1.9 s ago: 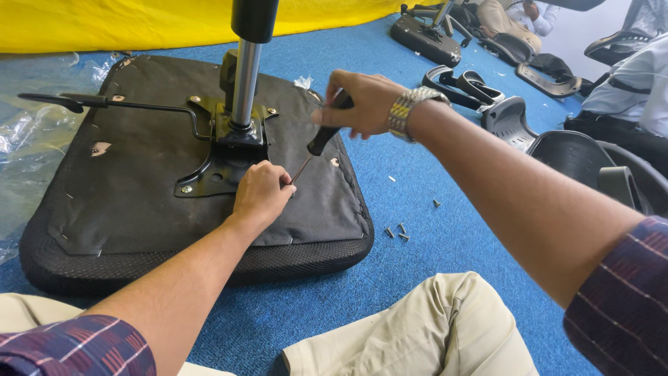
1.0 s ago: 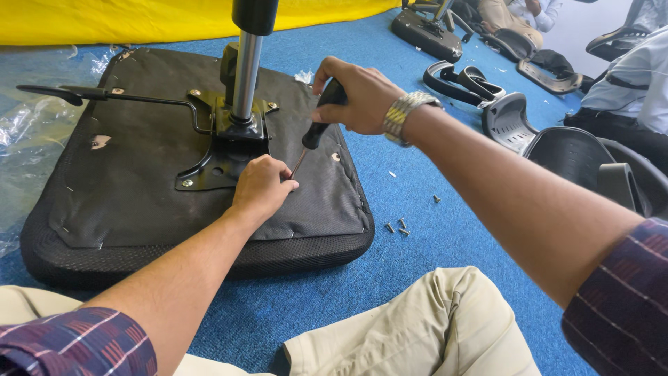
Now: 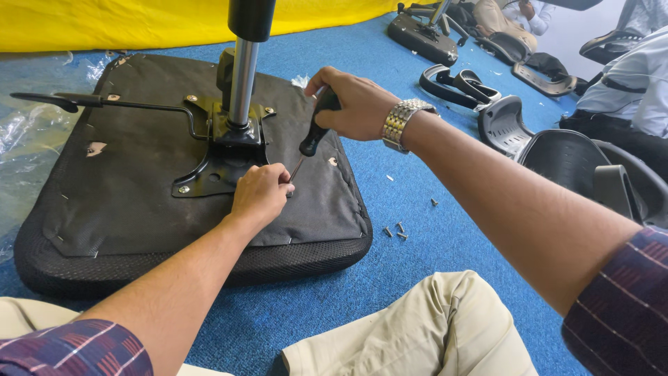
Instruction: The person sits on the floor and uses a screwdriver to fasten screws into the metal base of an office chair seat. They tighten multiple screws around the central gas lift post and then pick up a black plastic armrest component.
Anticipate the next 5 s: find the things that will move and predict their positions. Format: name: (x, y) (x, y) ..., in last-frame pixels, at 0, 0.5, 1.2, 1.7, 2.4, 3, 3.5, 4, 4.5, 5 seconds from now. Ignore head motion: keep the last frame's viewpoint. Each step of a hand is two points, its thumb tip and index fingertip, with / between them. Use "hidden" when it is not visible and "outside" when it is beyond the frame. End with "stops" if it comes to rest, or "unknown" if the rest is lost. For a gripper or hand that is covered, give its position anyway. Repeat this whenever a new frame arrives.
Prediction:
left hand: (292, 186)/(288, 182) (294, 189)/(293, 184) (291, 189)/(287, 182) (295, 187)/(290, 184) (293, 191)/(290, 185) (292, 186)/(290, 183) (287, 185)/(291, 185) (295, 186)/(292, 181) (302, 174)/(296, 175) (332, 154)/(317, 143)
right hand: (307, 113)/(314, 90) (305, 110)/(323, 91) (307, 114)/(322, 90) (309, 110)/(331, 98) (314, 117)/(336, 107) (298, 108)/(331, 93) (308, 106)/(340, 105) (319, 114)/(348, 114) (300, 109)/(337, 113) (308, 102)/(356, 130)

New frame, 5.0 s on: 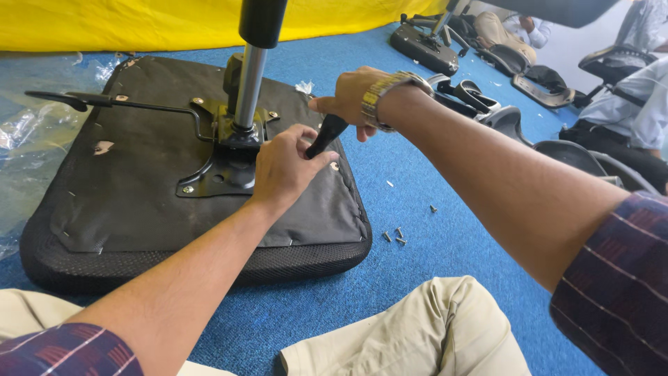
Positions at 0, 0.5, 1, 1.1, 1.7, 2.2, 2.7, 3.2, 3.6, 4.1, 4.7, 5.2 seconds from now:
left hand: (333, 157)/(318, 146) (329, 146)/(322, 129) (317, 140)/(318, 117) (322, 146)/(316, 115) (325, 142)/(319, 123) (330, 144)/(320, 122) (325, 129)/(311, 99) (327, 129)/(315, 101) (331, 134)/(312, 106) (334, 135)/(312, 104) (331, 126)/(317, 107) (338, 147)/(319, 123)
right hand: (310, 105)/(357, 134) (313, 103)/(342, 108) (310, 101)/(331, 93) (307, 103)/(334, 97) (317, 105)/(328, 94) (314, 112)/(324, 100) (317, 106)/(335, 88) (311, 103)/(335, 84) (313, 101)/(334, 97) (309, 103)/(333, 92) (316, 100)/(321, 88) (309, 86)/(342, 106)

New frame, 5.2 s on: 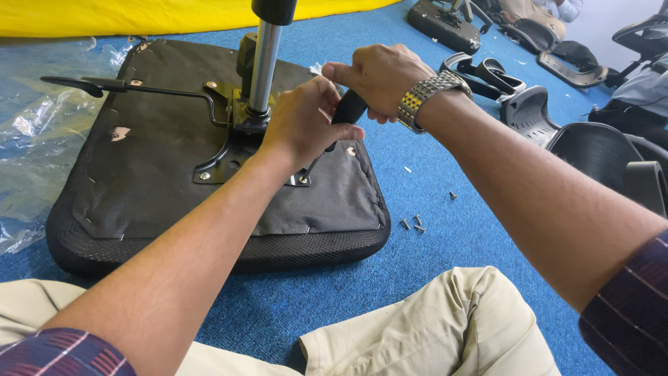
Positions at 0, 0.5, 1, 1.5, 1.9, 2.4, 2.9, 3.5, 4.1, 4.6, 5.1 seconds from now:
black-handled screwdriver: (335, 135) (327, 133) (328, 128) (323, 130) (322, 131) (322, 131) (319, 123) stops
left hand: (358, 135)/(338, 110) (354, 121)/(330, 101) (341, 118)/(333, 102) (334, 123)/(335, 104) (328, 126)/(331, 110) (334, 131)/(325, 118) (329, 132)/(320, 125) (332, 139)/(324, 133) (335, 141)/(322, 145) (328, 137)/(321, 134) (324, 139)/(322, 140)
right hand: (329, 70)/(362, 92) (336, 87)/(345, 79) (339, 86)/(349, 81) (335, 97)/(337, 73) (324, 94)/(349, 78) (314, 94)/(324, 74) (320, 99)/(315, 69) (320, 103)/(320, 70) (310, 104)/(336, 74) (319, 104)/(314, 66) (312, 103)/(334, 70)

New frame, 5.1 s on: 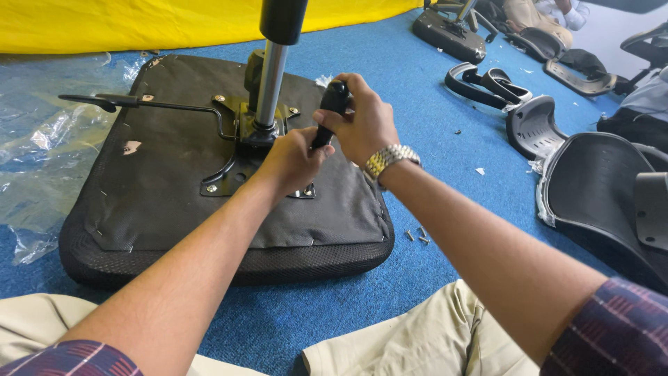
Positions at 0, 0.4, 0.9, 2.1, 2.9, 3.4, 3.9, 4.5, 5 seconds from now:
left hand: (328, 150)/(326, 151) (336, 145)/(326, 139) (333, 149)/(327, 143) (335, 141)/(324, 145) (331, 142)/(326, 142) (332, 145)/(321, 151) (320, 144)/(316, 141) (335, 145)/(318, 143) (334, 152)/(326, 145)
right hand: (317, 116)/(337, 84) (329, 115)/(335, 86) (317, 117)/(341, 90) (322, 110)/(322, 80) (318, 109)/(330, 86) (313, 98)/(324, 72) (308, 102)/(337, 81) (323, 116)/(328, 87) (324, 121)/(345, 94)

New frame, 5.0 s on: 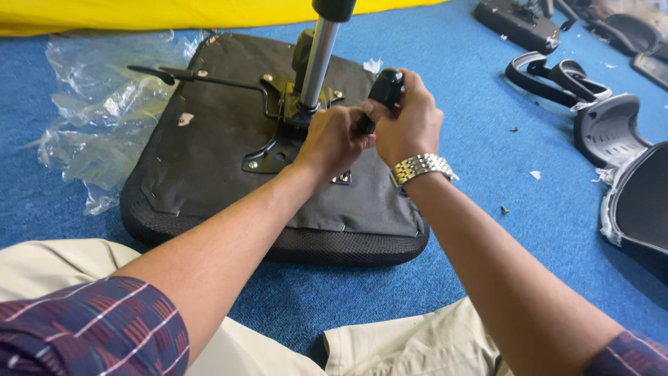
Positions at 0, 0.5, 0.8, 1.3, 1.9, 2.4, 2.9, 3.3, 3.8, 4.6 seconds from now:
black-handled screwdriver: (366, 122) (385, 132) (403, 129) (420, 266) stops
left hand: (376, 139)/(367, 132) (343, 207)/(335, 163) (313, 258)/(309, 209) (202, 207)/(161, 196) (210, 204)/(136, 178) (114, 183)/(118, 175) (143, 173)/(119, 178) (148, 173)/(125, 188) (146, 173)/(117, 191) (143, 171)/(131, 188)
right hand: (367, 106)/(390, 78) (390, 103)/(410, 82) (437, 90)/(446, 91) (410, 218)/(419, 239) (425, 216)/(419, 235) (415, 216)/(419, 239) (416, 214)/(418, 236) (417, 213)/(415, 230) stops

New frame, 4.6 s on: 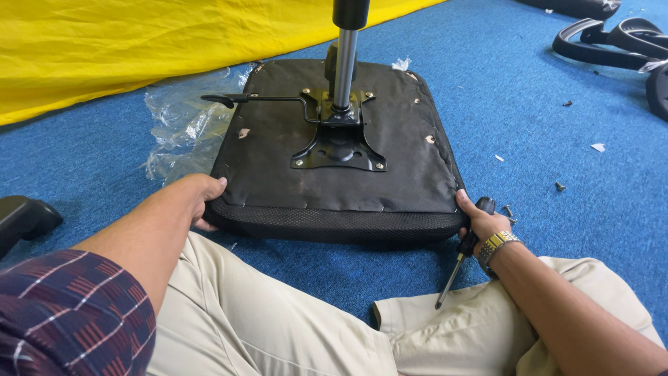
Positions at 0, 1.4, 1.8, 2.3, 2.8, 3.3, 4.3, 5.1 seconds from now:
black plastic armrest assembly: (19, 220) (19, 220) (19, 220) (19, 220) (19, 220) (19, 220) outside outside
left hand: (225, 179)/(219, 194) (248, 191)/(225, 198) (248, 185)/(228, 192) (237, 181)/(220, 191) (236, 181)/(216, 191) (234, 196)/(220, 195) outside outside

